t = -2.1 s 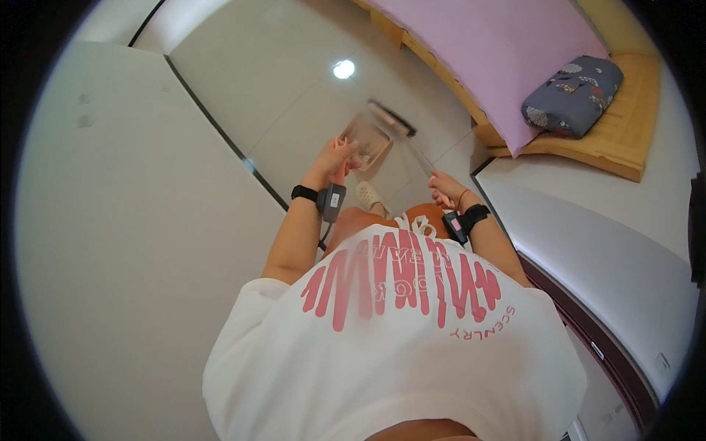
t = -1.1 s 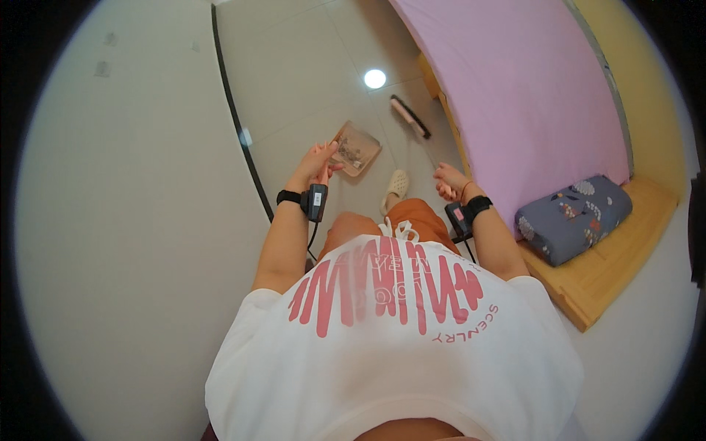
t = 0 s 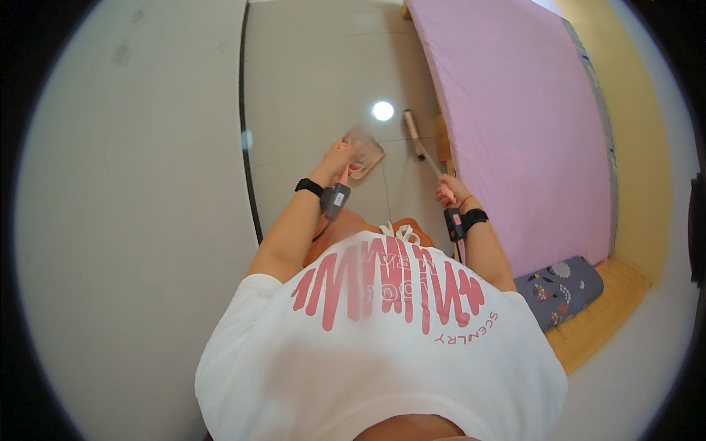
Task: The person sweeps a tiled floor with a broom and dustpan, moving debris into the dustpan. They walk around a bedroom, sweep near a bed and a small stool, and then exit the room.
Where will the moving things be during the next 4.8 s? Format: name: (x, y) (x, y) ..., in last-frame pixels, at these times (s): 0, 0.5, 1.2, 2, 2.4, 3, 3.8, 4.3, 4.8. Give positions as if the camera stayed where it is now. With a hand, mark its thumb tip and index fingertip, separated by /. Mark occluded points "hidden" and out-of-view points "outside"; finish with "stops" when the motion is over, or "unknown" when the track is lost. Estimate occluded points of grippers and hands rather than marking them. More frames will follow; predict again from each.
pink long-handled broom: (414, 135) (373, 121) (376, 142) (421, 86) (359, 94) (395, 69) (359, 38) (398, 34) (330, 47)
pink long-handled dustpan: (363, 154) (348, 141) (350, 167) (351, 116) (353, 112) (352, 114) (329, 45) (307, 54) (314, 57)
left hand: (360, 141)/(356, 146) (346, 144)/(342, 139) (347, 166)/(344, 161) (344, 122)/(337, 124) (345, 111)/(338, 112) (331, 106)/(327, 112) (343, 31)/(338, 42) (304, 49)/(303, 58) (304, 52)/(303, 62)
right hand: (438, 176)/(439, 183) (438, 191)/(434, 189) (416, 210)/(418, 198) (427, 123)/(429, 123) (421, 131)/(417, 127) (436, 109)/(436, 108) (442, 83)/(436, 84) (421, 62)/(426, 67) (395, 72)/(394, 74)

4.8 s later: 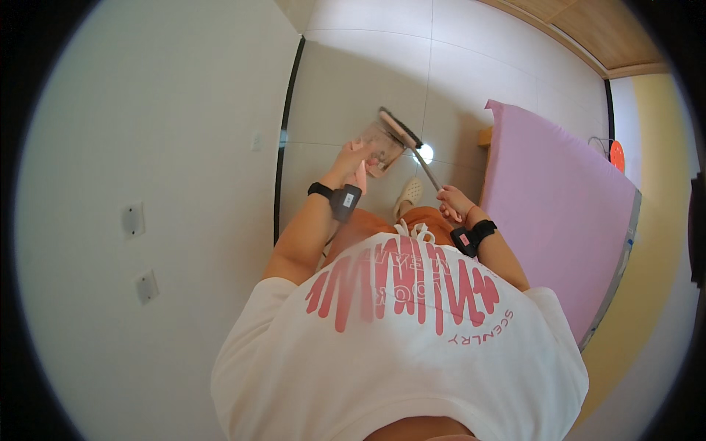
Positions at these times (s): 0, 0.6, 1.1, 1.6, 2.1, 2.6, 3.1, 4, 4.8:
pink long-handled broom: (399, 130) (452, 103) (413, 103) (463, 92) (482, 112) (456, 71) (542, 134) (562, 176) (582, 183)
pink long-handled dustpan: (381, 149) (390, 135) (397, 120) (418, 95) (419, 98) (425, 93) (466, 80) (537, 136) (568, 153)
left hand: (374, 143)/(368, 144) (369, 133)/(365, 137) (394, 109)/(390, 112) (416, 89)/(411, 91) (410, 86)/(404, 89) (409, 72)/(402, 76) (457, 59)/(448, 62) (548, 116)/(534, 114) (579, 133)/(566, 131)
right hand: (440, 196)/(440, 187) (471, 155)/(473, 158) (453, 162)/(454, 164) (471, 162)/(470, 169) (473, 160)/(472, 171) (484, 152)/(479, 158) (510, 156)/(505, 159) (498, 217)/(490, 216) (529, 191)/(524, 194)

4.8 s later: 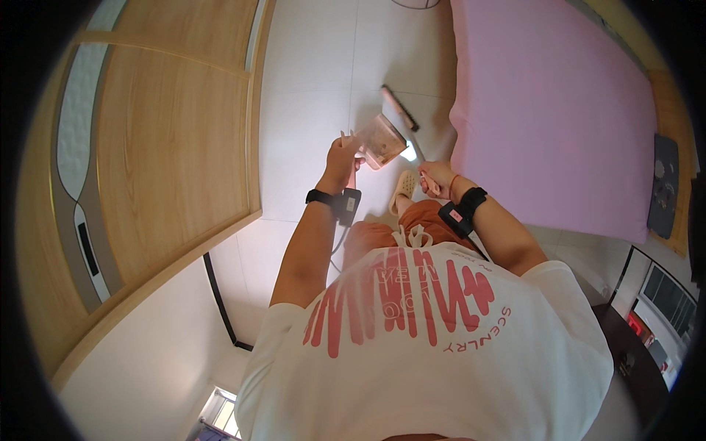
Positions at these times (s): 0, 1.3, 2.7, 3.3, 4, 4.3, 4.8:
pink long-handled broom: (399, 109) (407, 62) (406, 9) (410, 5) outside outside (440, 0)
pink long-handled dustpan: (379, 142) (392, 104) (383, 73) (368, 71) (357, 65) stops
left hand: (360, 137)/(360, 142) (393, 47)/(386, 54) (367, 12)/(364, 22) (349, 6)/(348, 17) outside outside (423, 12)/(413, 19)
right hand: (417, 167)/(420, 173) (435, 117)/(435, 124) (475, 47)/(478, 54) (442, 40)/(447, 45) outside outside (533, 29)/(535, 40)

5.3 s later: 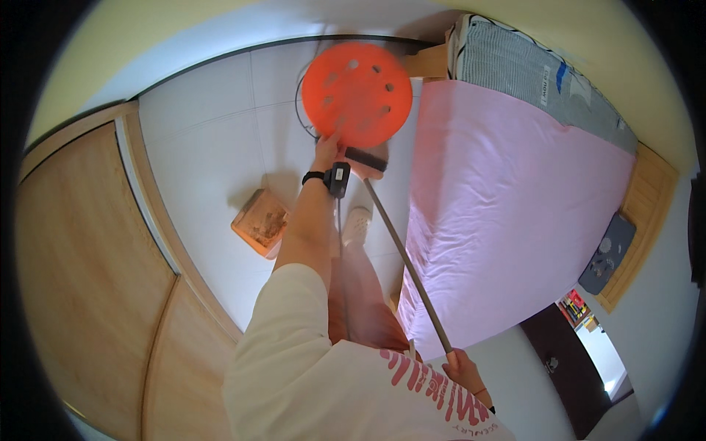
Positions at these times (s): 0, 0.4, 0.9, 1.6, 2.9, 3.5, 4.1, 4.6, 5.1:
pink long-handled broom: (364, 165) (362, 181) (370, 115) (219, 186) (217, 135) (235, 88) (238, 85) (215, 99) (211, 127)
orange round stool: (356, 95) (314, 107) (200, 191) (151, 250) (125, 236) (165, 152) (178, 145) (173, 137) (173, 137)
left hand: (339, 130)/(338, 128) (298, 130)/(299, 130) (213, 214)/(214, 210) (188, 264)/(188, 257) (159, 253)/(162, 249) (193, 171)/(196, 169) (212, 157)/(214, 156) (209, 143)/(216, 139) (204, 160)/(203, 151)
right hand: (445, 364)/(454, 349) (457, 363)/(460, 353) (452, 292)/(453, 295) (387, 242)/(395, 232) (352, 138)/(351, 122) (483, 92)/(476, 73) (509, 111)/(498, 88) (470, 137)/(466, 116) (402, 108)/(404, 93)

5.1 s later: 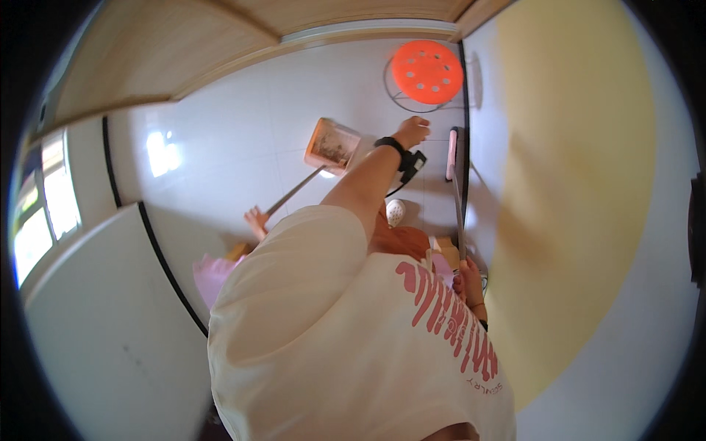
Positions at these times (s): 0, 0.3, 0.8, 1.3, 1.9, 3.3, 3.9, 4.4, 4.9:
pink long-handled broom: (455, 154) (433, 177) (421, 184) (378, 186) (319, 183) (296, 160) (334, 207) (350, 236) (316, 236)
pink long-handled dustpan: (332, 147) (332, 147) (332, 147) (331, 149) (320, 165) (301, 151) (313, 154) (314, 170) (319, 164)
left hand: (427, 131)/(428, 126) (423, 175)/(423, 165) (339, 224)/(332, 208) (277, 204)/(254, 191) (261, 218)/(255, 192) (245, 196)/(242, 194) (251, 209)/(257, 183) (252, 207)/(262, 186) (256, 198)/(264, 179)
right hand: (465, 261)/(464, 257) (470, 263)/(470, 255) (438, 255)/(440, 244) (412, 261)/(412, 256) (368, 257)/(369, 256) (341, 215)/(343, 208) (325, 291)/(330, 283) (307, 276)/(317, 271) (297, 294)/(296, 292)

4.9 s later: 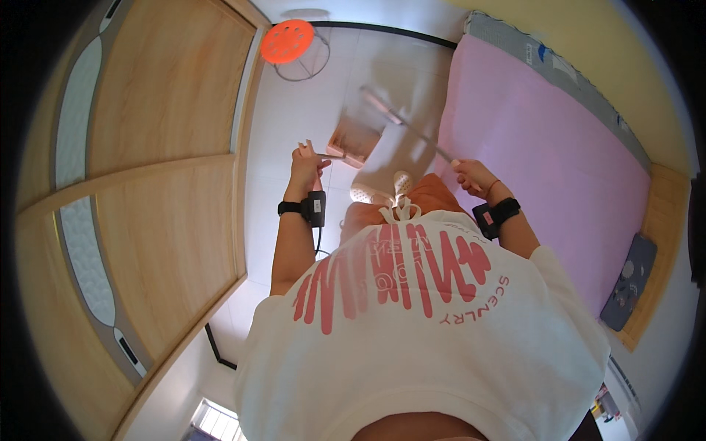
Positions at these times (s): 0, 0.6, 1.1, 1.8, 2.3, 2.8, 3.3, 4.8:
pink long-handled broom: (383, 106) (397, 104) (324, 175) (384, 186) (265, 210) (256, 118) (251, 206) (382, 172)
pink long-handled dustpan: (354, 141) (339, 175) (319, 204) (297, 220) (274, 226) (261, 217) (264, 217) (304, 235)
left hand: (319, 158)/(308, 148) (308, 224)/(296, 216) (308, 225)/(298, 212) (271, 251)/(262, 236) (265, 252)/(256, 241) (258, 262)/(252, 259) (258, 259)/(254, 257) (281, 259)/(274, 239)
right hand: (456, 165)/(455, 168) (415, 167)/(418, 171) (391, 223)/(393, 226) (388, 227)/(392, 232) (330, 220)/(335, 223) (298, 134)/(300, 129) (312, 174)/(314, 172) (418, 253)/(420, 241)

